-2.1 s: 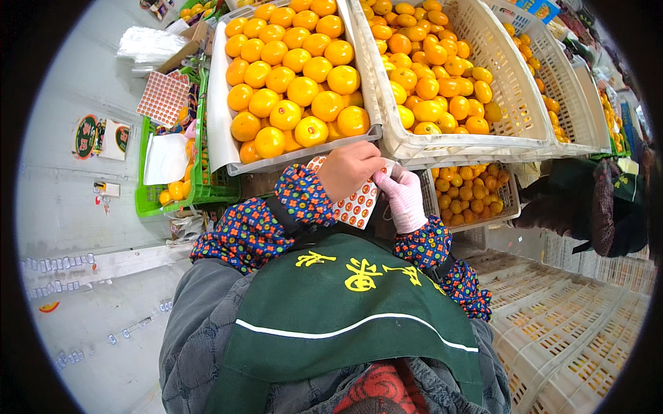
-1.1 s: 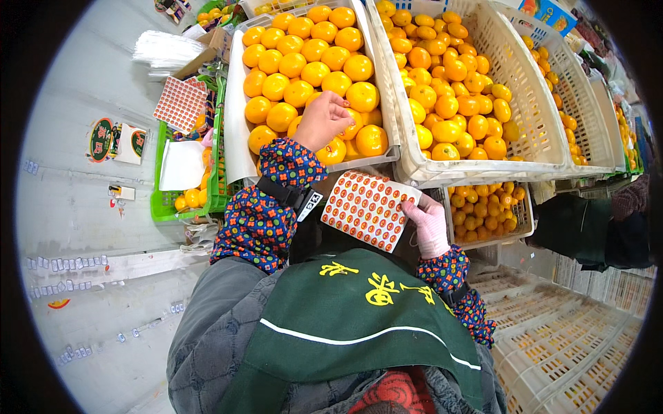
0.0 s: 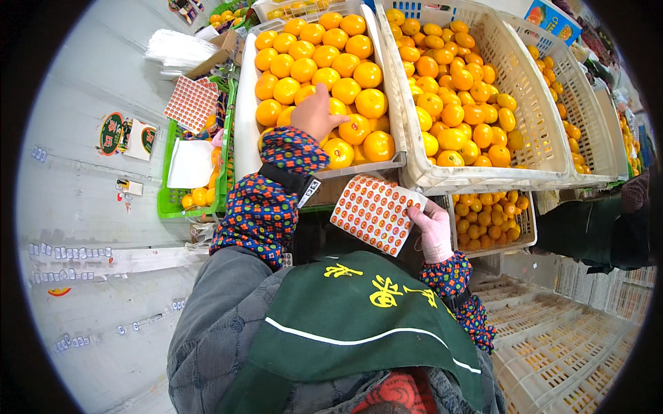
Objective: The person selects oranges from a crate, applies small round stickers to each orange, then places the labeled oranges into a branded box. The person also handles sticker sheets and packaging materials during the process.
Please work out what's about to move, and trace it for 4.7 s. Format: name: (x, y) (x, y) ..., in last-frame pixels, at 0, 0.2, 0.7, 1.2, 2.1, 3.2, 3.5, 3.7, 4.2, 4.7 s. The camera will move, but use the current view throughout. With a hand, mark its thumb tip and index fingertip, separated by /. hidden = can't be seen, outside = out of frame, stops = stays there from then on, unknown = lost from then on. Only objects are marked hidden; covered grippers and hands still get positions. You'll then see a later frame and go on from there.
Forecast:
sheet of red stickers: (375, 213) (374, 214) (372, 214) (366, 212) (374, 212) (344, 208) (345, 208) (343, 211) (366, 213) (368, 211)
left hand: (341, 112)/(326, 94) (329, 103)/(320, 94) (306, 92)/(298, 74) (303, 93)/(303, 81) (292, 85)/(289, 67) (329, 169)/(333, 151) (335, 166)/(337, 162) (336, 172)/(336, 169) (300, 159)/(294, 162) (274, 134)/(267, 123)
right hand: (410, 208)/(406, 199) (408, 207)/(405, 199) (407, 207)/(403, 200) (397, 203)/(396, 201) (408, 211)/(404, 202) (371, 172)/(369, 170) (372, 174)/(371, 170) (374, 176)/(371, 172) (401, 192)/(400, 186) (404, 194)/(402, 189)

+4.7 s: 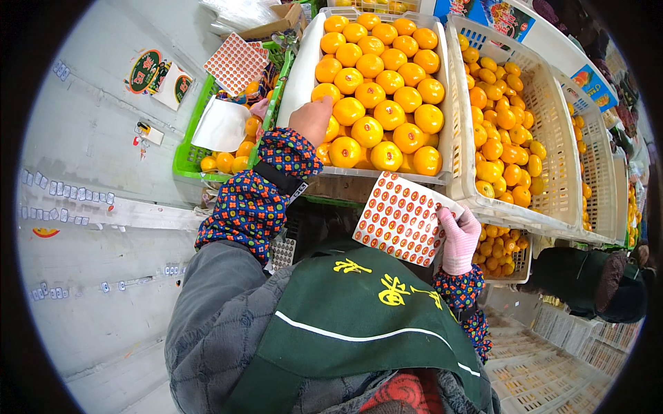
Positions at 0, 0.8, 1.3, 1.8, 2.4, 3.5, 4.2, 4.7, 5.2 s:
sheet of red stickers: (404, 218) (407, 214) (407, 205) (403, 201) (398, 205) (408, 196) (396, 183) (387, 187) (397, 199)
left hand: (321, 119)/(319, 106) (318, 91)/(320, 70) (365, 124)/(373, 107) (375, 151)/(374, 147) (332, 62)/(327, 45) (419, 169)/(431, 153) (397, 170)/(406, 149) (391, 172)/(404, 148) (410, 186)/(427, 155)
right hand: (441, 210)/(440, 205) (443, 208)/(443, 202) (442, 197)/(443, 190) (438, 193)/(440, 188) (431, 199)/(433, 193) (441, 187)/(439, 177) (452, 165)/(441, 166) (422, 172)/(419, 174) (430, 192)/(427, 187)

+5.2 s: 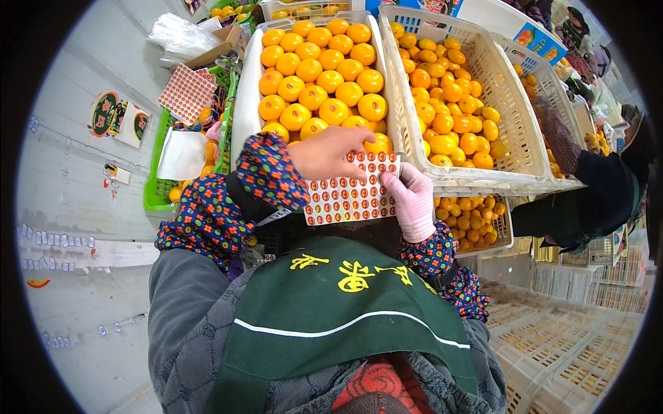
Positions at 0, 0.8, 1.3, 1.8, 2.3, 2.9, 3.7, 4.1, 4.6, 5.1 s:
sheet of red stickers: (352, 188) (364, 206) (349, 195) (349, 172) (344, 154) (344, 149) (349, 139) (348, 145) (348, 146) (359, 157)
left hand: (362, 173)/(372, 140) (387, 172)/(389, 166) (347, 102)/(345, 101) (336, 86)/(329, 74) (312, 65)/(309, 51) (284, 63)/(287, 48) (307, 71)/(313, 56) (342, 116)/(346, 110) (344, 114)/(346, 110) (356, 63)/(360, 69)
right hand: (383, 175)/(379, 171) (390, 189)/(385, 187) (377, 179)/(374, 179) (378, 169)/(378, 168) (374, 150)/(373, 149) (372, 147)/(371, 144) (381, 135)/(380, 131) (381, 136)/(379, 133) (381, 137)/(380, 134) (391, 155)/(392, 154)

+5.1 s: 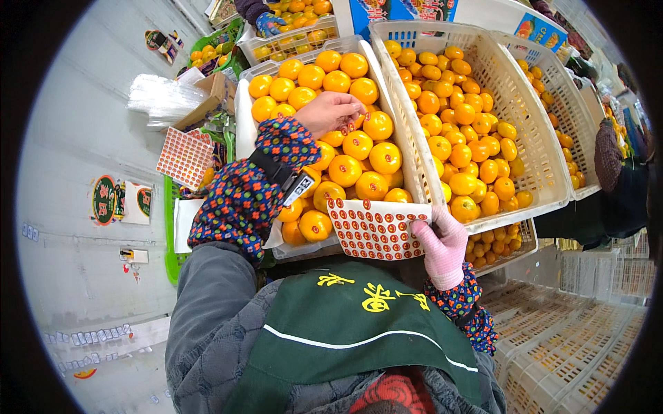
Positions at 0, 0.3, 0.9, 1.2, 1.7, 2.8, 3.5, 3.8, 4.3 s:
sheet of red stickers: (379, 229) (389, 231) (390, 228) (389, 229) (390, 228) (393, 214) (399, 211) (395, 214) (400, 205)
left hand: (358, 107)/(363, 113) (376, 114)/(372, 120) (372, 107)/(372, 105) (379, 112)/(375, 103) (352, 105)/(354, 84) (342, 115)/(340, 113) (347, 160)/(355, 150) (350, 181)/(353, 174) (267, 107)/(267, 108)
right hand: (413, 223)/(414, 219) (421, 228)/(423, 227) (423, 226)/(424, 223) (422, 226)/(423, 222) (424, 227)/(424, 225) (430, 208)/(429, 201) (439, 204)/(438, 199) (436, 202)/(434, 196) (439, 197)/(439, 194)

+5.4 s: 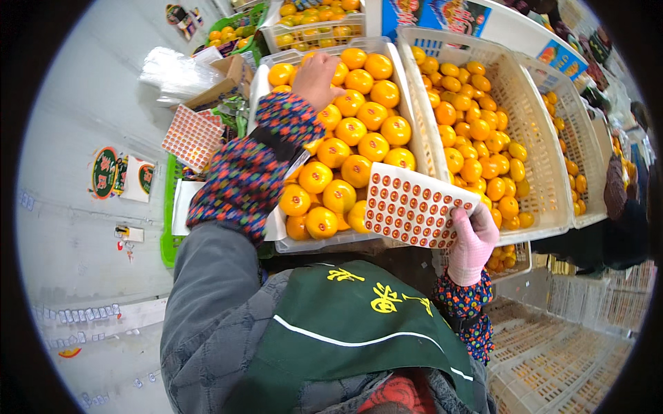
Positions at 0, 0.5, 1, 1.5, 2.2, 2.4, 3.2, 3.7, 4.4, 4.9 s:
sheet of red stickers: (417, 207) (395, 221) (391, 213) (382, 216) (392, 200) (408, 204) (481, 188) (472, 176) (458, 162) (458, 163)
left hand: (342, 92)/(343, 68) (376, 202)/(387, 176) (350, 187)/(354, 171) (407, 188)/(410, 172) (391, 118)/(392, 117) (380, 81)/(380, 87) (351, 74)/(343, 66) (372, 62)/(366, 50) (376, 80)/(379, 80) (374, 78)/(372, 76)
right hand: (457, 208)/(457, 203) (437, 208)/(434, 203) (441, 196)/(435, 200) (418, 196)/(416, 201) (435, 192)/(432, 194) (455, 204)/(452, 207) (524, 193)/(521, 189) (516, 177)/(514, 174) (501, 163)/(499, 161) (499, 164)/(496, 162)

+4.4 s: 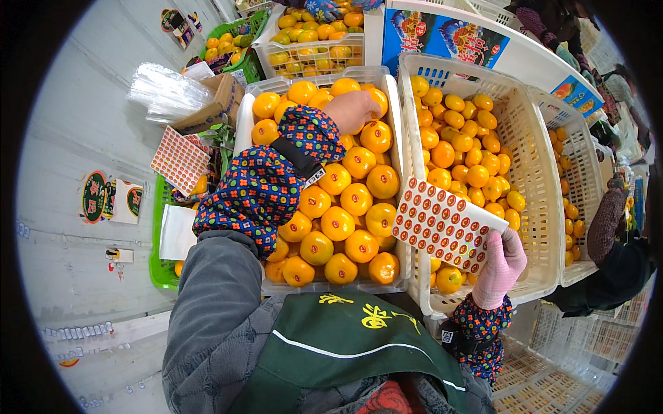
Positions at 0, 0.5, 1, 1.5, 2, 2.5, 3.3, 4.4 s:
sheet of red stickers: (445, 226) (445, 226) (443, 228) (441, 228) (439, 229) (428, 241) (374, 211) (376, 208)
left hand: (370, 116)/(374, 115) (368, 113)/(366, 110) (365, 88)/(352, 70) (345, 77)/(341, 62) (395, 115)/(406, 95) (419, 220)/(432, 197) (345, 177)/(349, 150) (304, 97)/(304, 101)
right hand: (492, 232)/(491, 228) (490, 232)/(487, 228) (484, 231)/(484, 227) (484, 232)/(484, 228) (483, 229)/(483, 223) (475, 253)/(491, 211) (420, 192)/(417, 187) (417, 194)/(414, 190)

